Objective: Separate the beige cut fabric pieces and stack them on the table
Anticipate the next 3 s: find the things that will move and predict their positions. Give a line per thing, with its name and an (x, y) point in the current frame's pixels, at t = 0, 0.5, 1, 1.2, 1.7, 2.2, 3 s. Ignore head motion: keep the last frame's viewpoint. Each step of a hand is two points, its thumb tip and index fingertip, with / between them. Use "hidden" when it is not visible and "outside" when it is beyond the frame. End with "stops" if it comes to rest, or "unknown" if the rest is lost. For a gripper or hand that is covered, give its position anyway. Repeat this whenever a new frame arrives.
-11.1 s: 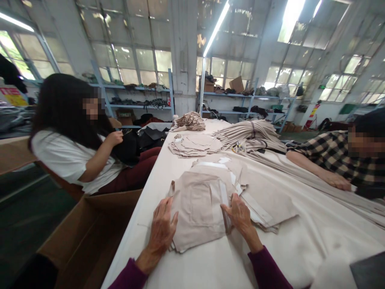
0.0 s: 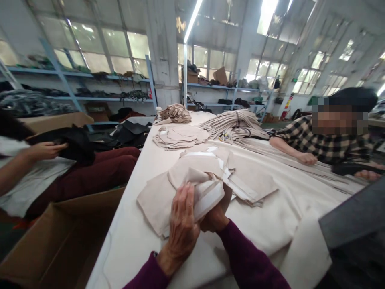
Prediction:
beige fabric piece with white trim: (199, 193) (205, 209) (199, 236) (197, 224) (207, 217) (205, 214) (207, 184)
left hand: (197, 211)/(194, 189) (192, 210)/(187, 187) (202, 198)/(200, 212) (201, 199)/(203, 197) (206, 225)/(210, 210) (197, 235)/(195, 234) (201, 205)/(199, 205)

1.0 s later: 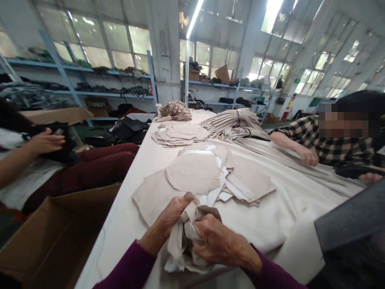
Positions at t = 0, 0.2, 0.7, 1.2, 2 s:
beige fabric piece with white trim: (191, 233) (190, 221) (200, 215) (198, 211) (202, 182)
left hand: (196, 196)/(194, 210) (196, 196)/(198, 195) (198, 223)/(204, 208) (189, 232)/(187, 231) (195, 202)/(193, 202)
right hand: (200, 243)/(205, 244) (199, 217)/(197, 216) (201, 194)/(199, 195) (206, 186)/(198, 194) (210, 172)/(216, 179)

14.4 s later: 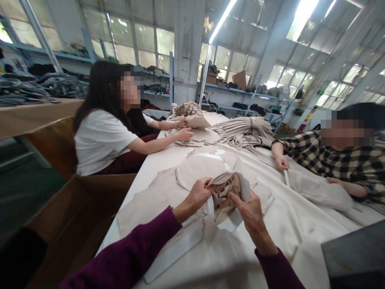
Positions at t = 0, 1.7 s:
beige fabric piece with white trim: (226, 199) (238, 217)
left hand: (221, 185)/(222, 187) (231, 194)/(233, 194)
right hand: (230, 192)/(233, 186) (251, 216)/(244, 200)

